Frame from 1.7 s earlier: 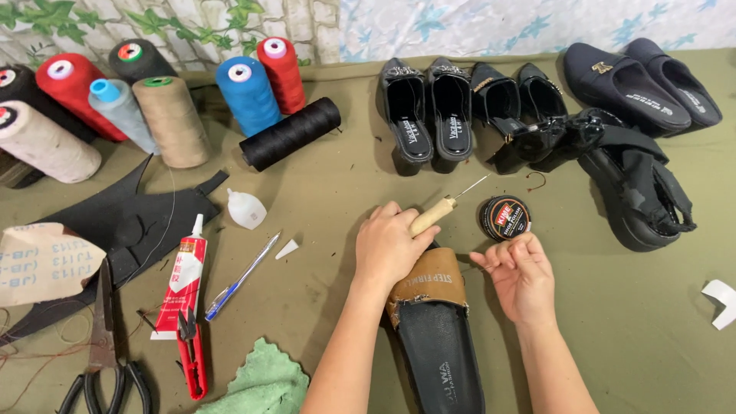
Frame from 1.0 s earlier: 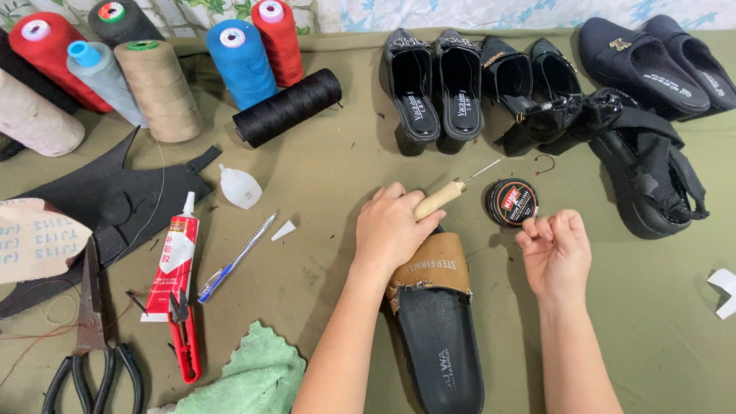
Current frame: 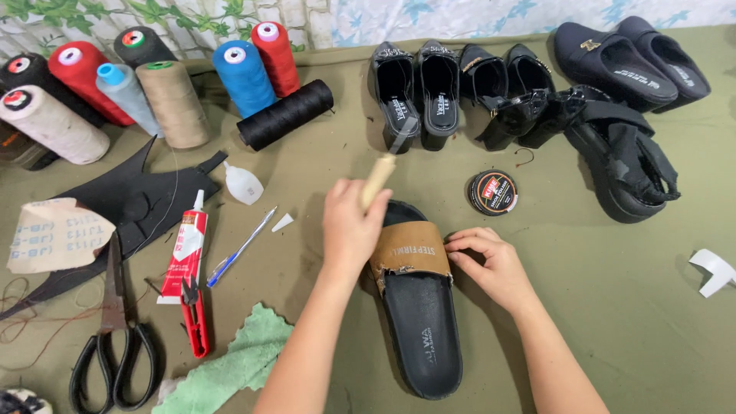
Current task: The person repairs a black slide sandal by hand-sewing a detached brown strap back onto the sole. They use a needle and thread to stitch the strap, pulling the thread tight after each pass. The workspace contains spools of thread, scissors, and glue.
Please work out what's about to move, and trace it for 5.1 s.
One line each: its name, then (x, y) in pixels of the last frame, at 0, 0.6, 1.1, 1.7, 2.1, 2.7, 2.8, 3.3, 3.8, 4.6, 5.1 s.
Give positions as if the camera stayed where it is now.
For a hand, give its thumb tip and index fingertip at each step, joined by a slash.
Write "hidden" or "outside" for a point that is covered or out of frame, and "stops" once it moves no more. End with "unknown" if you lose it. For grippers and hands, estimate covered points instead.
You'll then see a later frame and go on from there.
black slide sandal with brown strap: (415, 290) (416, 292) (411, 293) (413, 292) (417, 290) (418, 290) (416, 289) (392, 294) (387, 296) (368, 294) (368, 297)
wooden-handled awl: (379, 176) (433, 190) (440, 202) (427, 193) (326, 213) (338, 235) stops
brown sewing thread: (449, 247) (451, 257) (458, 260) (475, 244) (471, 242) (533, 251) (533, 251) (444, 276) (439, 280) (418, 282) (415, 288)
left hand: (387, 196)/(373, 199) (435, 210)/(426, 200) (441, 220)/(431, 219) (430, 210)/(419, 207) (336, 234)/(313, 240) (409, 266)/(403, 282) (401, 264)/(401, 276) (380, 263)/(368, 285) (369, 268)/(356, 290) (350, 253)/(360, 249) (346, 255)/(357, 255)
right hand: (450, 255)/(446, 250) (454, 259)/(464, 265) (470, 259)/(495, 269) (502, 238)/(503, 237) (502, 254)/(489, 238) (465, 263)/(459, 242) (460, 260)/(458, 252) (455, 277)/(443, 266) (450, 286)/(438, 261) (436, 285)/(418, 259) (403, 300)/(416, 266)

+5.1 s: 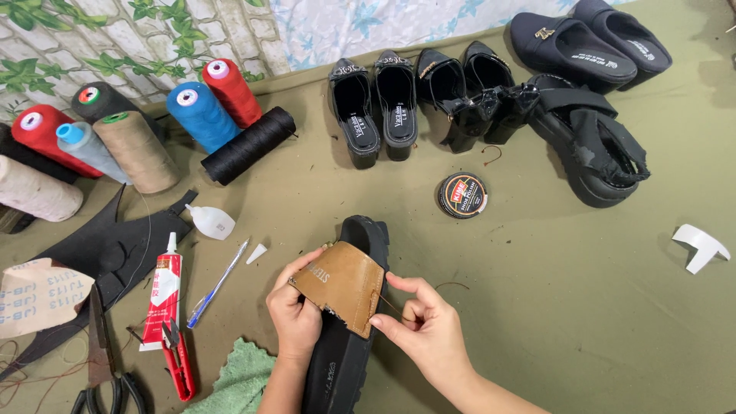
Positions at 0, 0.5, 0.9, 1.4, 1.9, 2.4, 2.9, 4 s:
black slide sandal with brown strap: (343, 319) (364, 314) (373, 314) (338, 327) (381, 304) (397, 301) stops
wooden-handled awl: (314, 257) (314, 257) (314, 257) (314, 257) (314, 257) (310, 254) (310, 256) (383, 296)
brown sewing thread: (391, 304) (411, 293) (447, 268) (264, 324) (360, 340) (325, 405) stops
left hand: (316, 280)/(327, 279) (340, 288)/(346, 285) (360, 306)/(363, 315) (282, 313)/(291, 332) outside (305, 286)/(297, 267) (296, 279)/(292, 272) (372, 318)/(361, 328)
right hand: (376, 319)/(385, 283) (405, 306)/(407, 276) (486, 251)/(484, 244) (421, 307)/(422, 264) (422, 285)/(412, 252) (447, 275)/(429, 261) (417, 296)/(422, 262) (417, 290)/(416, 271)

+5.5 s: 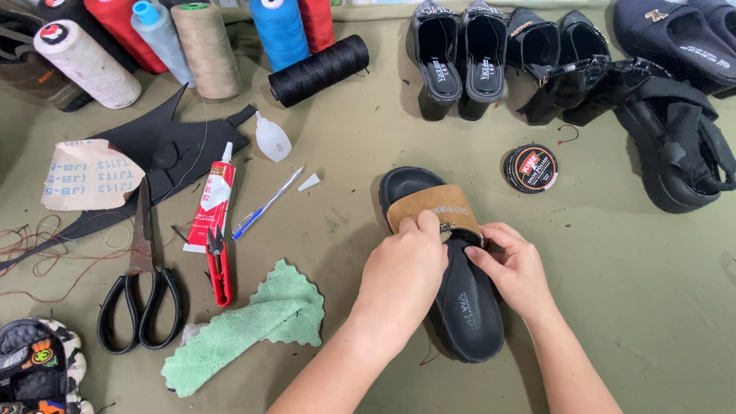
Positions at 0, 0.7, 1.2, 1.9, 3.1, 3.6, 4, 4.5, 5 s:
black slide sandal with brown strap: (445, 253) (420, 265) (421, 257) (413, 244) hidden (418, 244) (419, 250) (394, 265) (399, 266)
wooden-handled awl: (443, 235) (374, 258) (363, 259) (332, 267) (351, 265) (355, 267) (361, 268) (354, 260) (360, 258)
brown sewing thread: (435, 345) hidden hidden hidden hidden hidden hidden (512, 258) (520, 241)
left hand: (436, 253)/(423, 242) (385, 265)/(364, 258) (384, 264)/(361, 256) (363, 278)/(348, 251) (375, 275)/(356, 254) (379, 276)/(360, 254) (390, 275)/(364, 257) (380, 264)/(365, 248) (382, 265)/(359, 254)
right hand: (464, 251)/(467, 237) (469, 278)/(472, 214) (454, 280)/(469, 203) (440, 282)/(463, 207) unknown

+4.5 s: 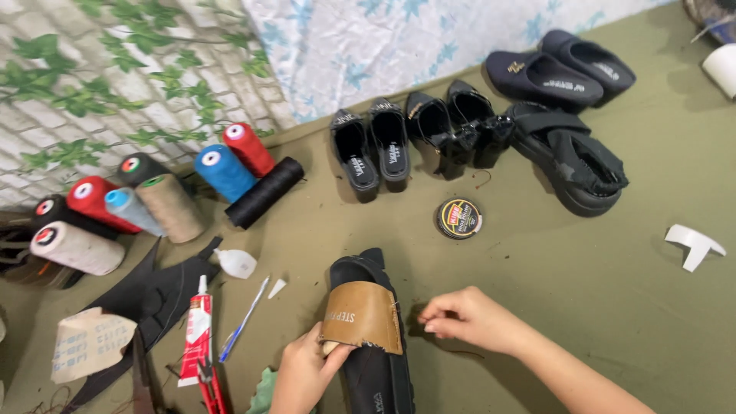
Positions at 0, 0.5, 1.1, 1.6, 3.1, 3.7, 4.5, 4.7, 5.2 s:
black slide sandal with brown strap: (368, 339) (369, 340) (373, 339) (374, 338) (374, 331) (372, 330) (383, 329) stops
wooden-handled awl: (331, 346) (331, 345) (333, 345) (334, 344) (341, 349) (348, 350) (355, 351) stops
brown sewing thread: (421, 321) (381, 322) (377, 314) (374, 314) outside outside hidden hidden hidden
left hand: (350, 344)/(336, 333) (351, 345)/(331, 340) (353, 345)/(329, 345) (354, 344)/(328, 347) (352, 335)/(354, 361) (355, 346)/(352, 361) (363, 360)/(340, 384) stops
right hand: (427, 327)/(422, 320) (451, 291)/(455, 297) (405, 306)/(410, 302) (401, 312)/(404, 307) (400, 316)/(384, 283) (402, 313)/(385, 282) (409, 309)/(390, 273) (411, 311)/(396, 268) (402, 303)/(395, 284)

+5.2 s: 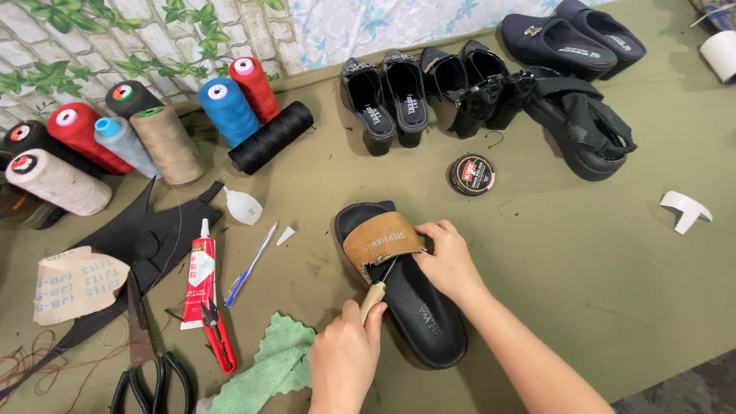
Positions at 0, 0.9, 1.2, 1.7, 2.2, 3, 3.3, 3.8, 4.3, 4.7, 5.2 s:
wooden-handled awl: (373, 298) (381, 285) (390, 287) (394, 289) (389, 292) (376, 302) (373, 320) (325, 389) (465, 311) (453, 306) (403, 298)
brown sewing thread: hidden hidden hidden hidden hidden (386, 270) (383, 272) (444, 251) (466, 245) (468, 232) (465, 236)
left hand: (381, 309)/(355, 330) (395, 294)/(367, 318) (403, 296)/(376, 320) (407, 300)/(380, 322) (402, 301)/(378, 325) (386, 316)/(374, 333) (382, 339)/(376, 350) (352, 376)/(344, 382) (450, 317)/(446, 313) (438, 309)/(433, 309) (431, 314)/(415, 314)
right hand: (418, 251)/(410, 233) (427, 258)/(413, 231) (427, 259)/(413, 231) (428, 258)/(411, 231) (427, 258)/(411, 231) (425, 258)/(411, 233) (425, 259)/(412, 234) (446, 258)/(421, 227) (438, 249)/(424, 220) (451, 254)/(432, 234) (458, 253)/(439, 235)

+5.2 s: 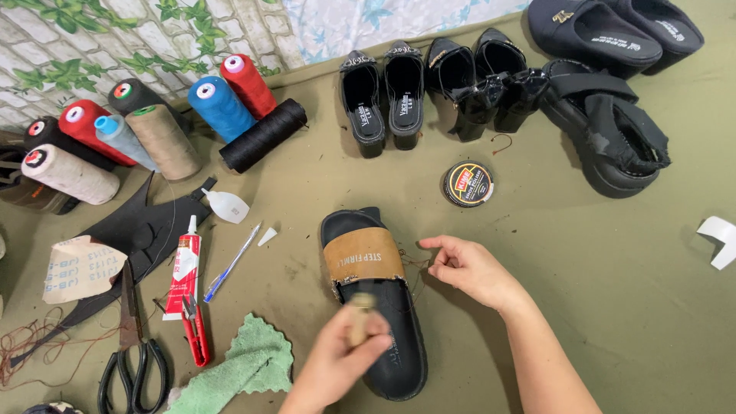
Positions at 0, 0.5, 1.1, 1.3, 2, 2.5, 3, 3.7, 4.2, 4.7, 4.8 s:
black slide sandal with brown strap: (373, 296) (374, 295) (375, 296) (374, 301) (377, 303) (371, 303) (368, 301) (360, 306) (346, 310) stops
wooden-handled awl: (360, 316) (441, 309) (294, 252) (367, 211) (374, 218) (358, 216) (365, 311) (336, 300) (300, 293) stops
brown sewing thread: (416, 262) (417, 255) (408, 257) (401, 250) (434, 245) (443, 244) (409, 253) (400, 266) (391, 276) (383, 276) (384, 273)
left hand: (387, 336)/(370, 335) (412, 304)/(416, 307) (307, 259)/(306, 247) (371, 227)/(370, 217) (373, 235)/(368, 240) (363, 223)/(363, 231) (358, 294)/(364, 289) (323, 297)/(315, 312) (311, 294)/(303, 309) stops
right hand: (434, 270)/(420, 247) (430, 260)/(419, 232) (422, 257)/(415, 269) (417, 247)/(409, 255) (488, 205)/(481, 214) (505, 207)/(505, 215) (422, 254)/(403, 240) (405, 263)/(408, 271) (402, 271)/(412, 285) stops

